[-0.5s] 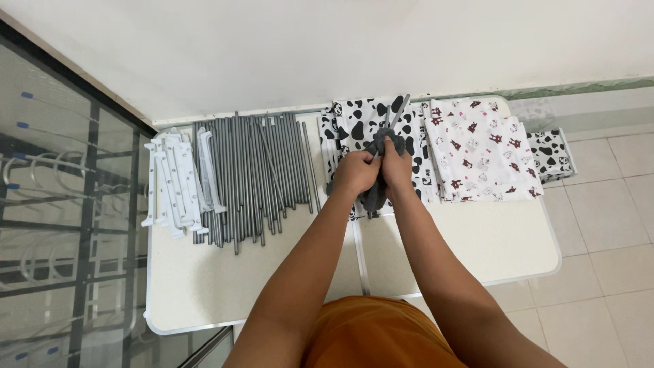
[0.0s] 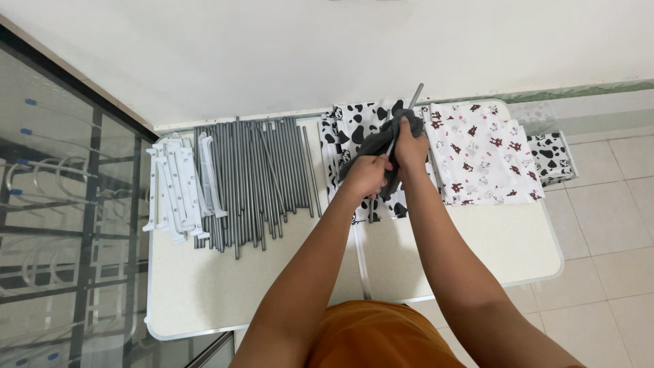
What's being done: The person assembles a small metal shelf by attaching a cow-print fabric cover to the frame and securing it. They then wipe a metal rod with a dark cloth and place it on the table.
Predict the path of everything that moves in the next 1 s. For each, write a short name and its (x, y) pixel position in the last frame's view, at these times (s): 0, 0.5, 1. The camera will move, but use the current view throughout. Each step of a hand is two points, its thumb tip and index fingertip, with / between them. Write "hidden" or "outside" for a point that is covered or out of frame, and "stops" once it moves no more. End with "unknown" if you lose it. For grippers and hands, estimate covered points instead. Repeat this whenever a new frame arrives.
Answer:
gray metal rod: (400, 133) (391, 143) (392, 144)
right hand: (406, 119)/(405, 125) (398, 129)/(398, 138) (398, 130)/(394, 139)

